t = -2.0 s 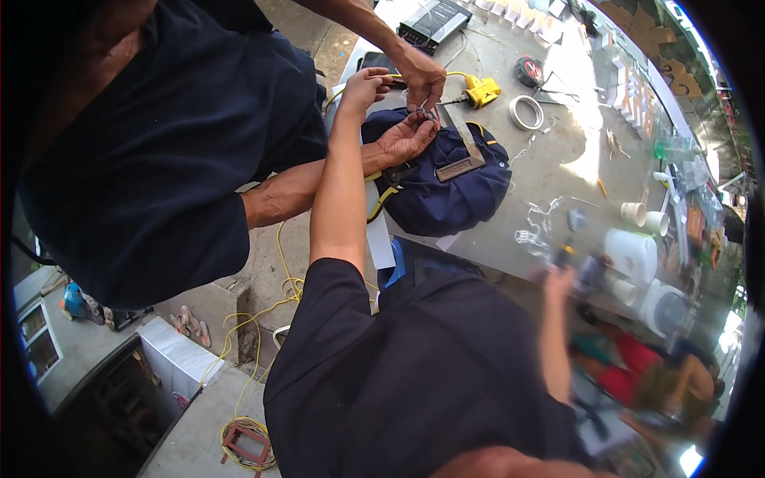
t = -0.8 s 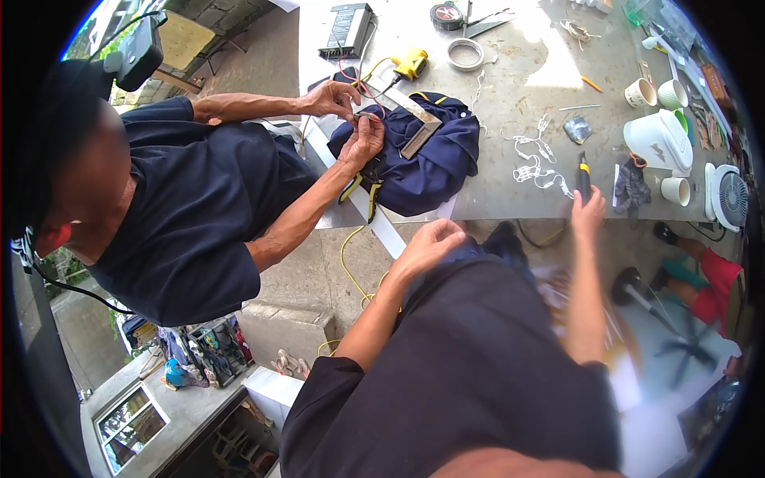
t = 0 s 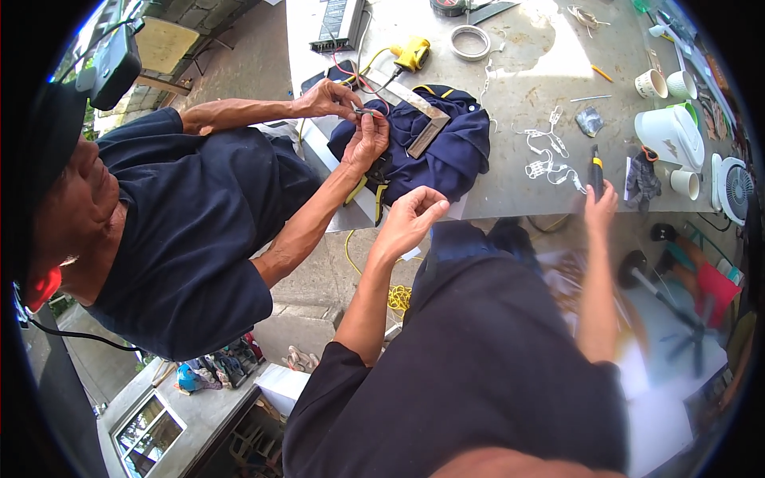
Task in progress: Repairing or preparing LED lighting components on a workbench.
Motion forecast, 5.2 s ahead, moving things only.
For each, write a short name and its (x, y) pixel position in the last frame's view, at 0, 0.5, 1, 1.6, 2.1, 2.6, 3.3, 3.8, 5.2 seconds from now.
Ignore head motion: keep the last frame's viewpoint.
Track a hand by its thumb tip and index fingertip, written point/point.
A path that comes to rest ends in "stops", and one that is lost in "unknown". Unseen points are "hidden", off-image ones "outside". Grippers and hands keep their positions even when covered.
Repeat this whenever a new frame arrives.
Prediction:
yellow and black utility knife: (596, 171) (599, 173) (599, 174) (589, 166) (584, 162) (582, 161) (579, 159) (604, 195) (610, 161)
left hand: (445, 202)/(443, 203) (461, 209)/(459, 209) (470, 212)/(465, 211) (494, 244)/(486, 238) (497, 264)/(487, 256) (501, 269)/(490, 259) (511, 258)/(501, 249) (529, 174)/(526, 159) (524, 176)/(518, 167)

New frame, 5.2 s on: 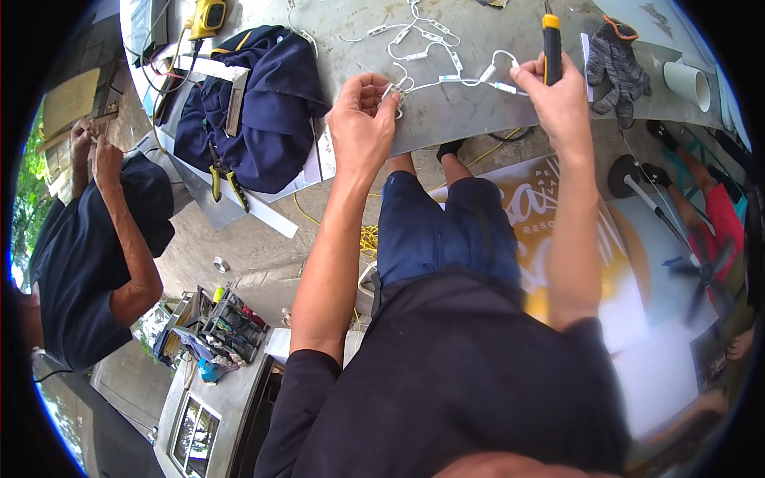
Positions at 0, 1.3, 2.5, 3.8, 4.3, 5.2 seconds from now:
yellow and black utility knife: (551, 42) (453, 86) (389, 42) (331, 144) (495, 157) (482, 70)
white LED module string: (430, 66) (412, 81) (380, 151) outside (436, 66) (439, 60)
left hand: (398, 94)/(388, 83) (412, 93)/(407, 83) (343, 206)/(331, 191) outside (438, 69)/(443, 55) (437, 44)/(445, 31)
right hand: (514, 67)/(531, 71) (441, 103)/(448, 88) (401, 59)/(409, 43) (341, 154)/(336, 133) (458, 147)/(469, 146) (447, 78)/(463, 87)

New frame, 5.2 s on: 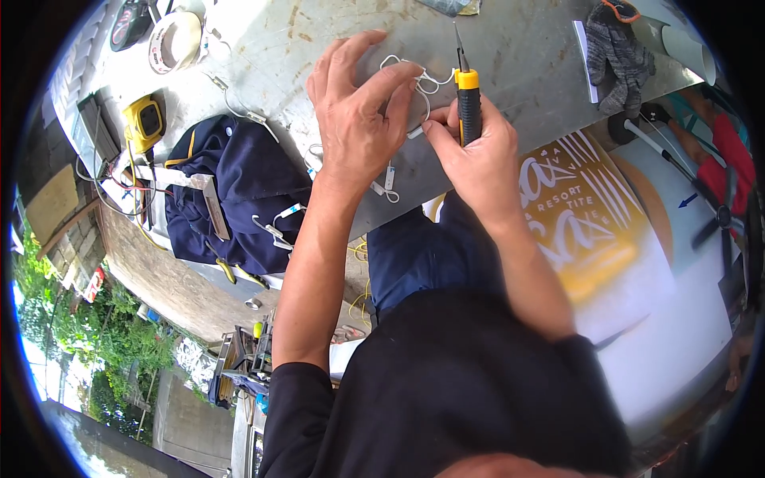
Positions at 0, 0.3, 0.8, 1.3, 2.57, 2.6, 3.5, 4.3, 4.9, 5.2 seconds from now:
yellow and black utility knife: (469, 98) (488, 110) (501, 141) (483, 130) (450, 96) (450, 95) (440, 95) (446, 102) stops
white LED module string: (418, 114) (415, 111) (417, 113) (420, 114) (421, 133) (421, 134) (416, 131) (422, 132) stops
left hand: (408, 79)/(413, 63) (399, 89)/(410, 71) (399, 98)/(406, 72) (401, 100)/(408, 72) (398, 99)/(411, 72) (399, 98)/(411, 73) (402, 92)/(405, 65) (401, 98)/(413, 72) stops
right hand: (431, 118)/(451, 126) (453, 131)/(481, 129) (503, 157)/(508, 127) (487, 150)/(484, 108) (488, 120)/(454, 77) (487, 118)/(454, 76) (508, 129)/(434, 95) (517, 140)/(449, 97) (508, 137)/(445, 94) (509, 139)/(448, 95)

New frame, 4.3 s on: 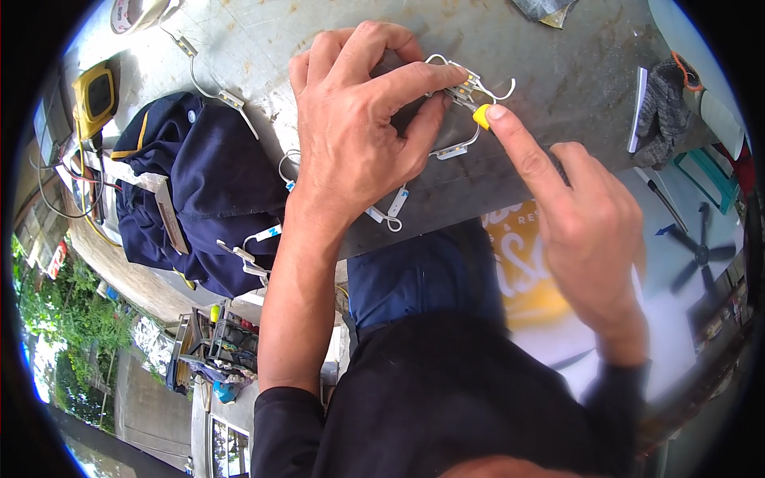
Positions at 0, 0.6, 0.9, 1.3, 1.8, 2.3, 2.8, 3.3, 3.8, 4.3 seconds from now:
left hand: (430, 100)/(458, 73) (429, 105)/(461, 79) (428, 103)/(462, 78) (434, 105)/(462, 79) (436, 98)/(462, 75) (475, 109)/(512, 105) (494, 82)/(488, 81) (452, 104)/(477, 86) (442, 96)/(473, 78) (460, 89)/(473, 76)
right hand: (557, 182)/(499, 117) (549, 177)/(495, 113) (549, 179)/(499, 115) (556, 185)/(506, 121) (556, 191)/(505, 122) (556, 198)/(504, 115) (558, 197)/(503, 114) stops

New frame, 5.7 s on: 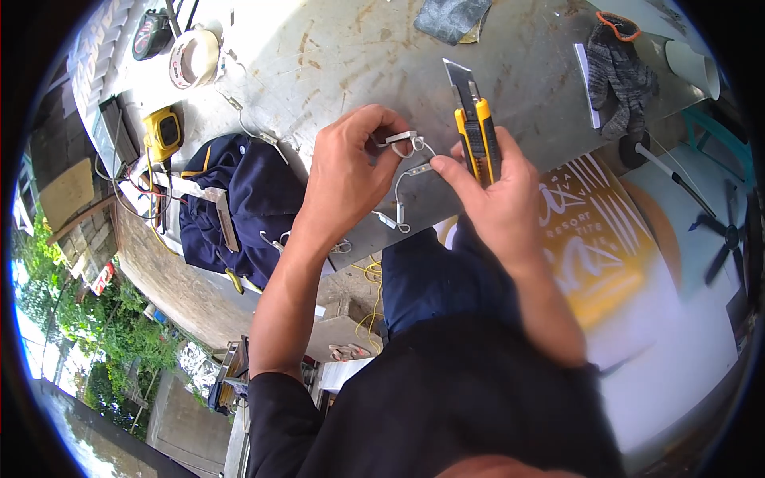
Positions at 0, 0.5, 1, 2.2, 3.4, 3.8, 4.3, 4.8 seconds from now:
yellow and black utility knife: (476, 131) (464, 81) (455, 116) (437, 101) (397, 110) (405, 111) (450, 149) (423, 136)
white LED module string: (412, 161) (386, 151) (398, 145) (390, 125) (372, 139) (376, 139) (385, 144) (388, 141)
left hand: (400, 146)/(395, 128) (340, 141)/(327, 118) (389, 147)/(375, 146) (365, 120)/(359, 113) (370, 147)/(355, 131) (372, 149)/(362, 132) (376, 152)/(364, 133) (377, 152)/(363, 132)
right hand: (439, 159)/(465, 145) (418, 123)/(431, 104) (410, 152)/(428, 133) (406, 136)/(423, 127) (387, 134)/(399, 122) (391, 132)/(405, 122) (440, 172)/(461, 150) (482, 142)/(419, 116)

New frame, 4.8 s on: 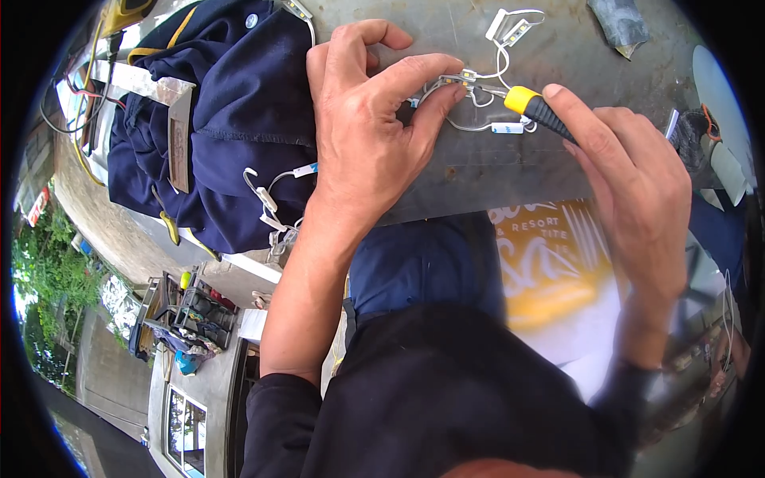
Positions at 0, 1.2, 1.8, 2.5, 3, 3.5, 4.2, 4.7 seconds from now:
yellow and black utility knife: (535, 109) (588, 191) (575, 68) (547, 136) (556, 133) (558, 146) (537, 119) hidden
white LED module string: (476, 90) (457, 77) (473, 85) stops
left hand: (450, 96)/(454, 63) (369, 99)/(346, 127) (438, 94)/(450, 70) (435, 99)/(446, 71) (441, 107)/(453, 80) (451, 97)/(458, 69) (424, 104)/(439, 70) (425, 100)/(445, 67)
right hand: (591, 150)/(560, 90) (585, 224)/(601, 166) (590, 109)/(587, 46) (574, 171)/(560, 116) (576, 169)/(569, 110) (576, 183)/(573, 129) (582, 155)/(556, 101) unknown

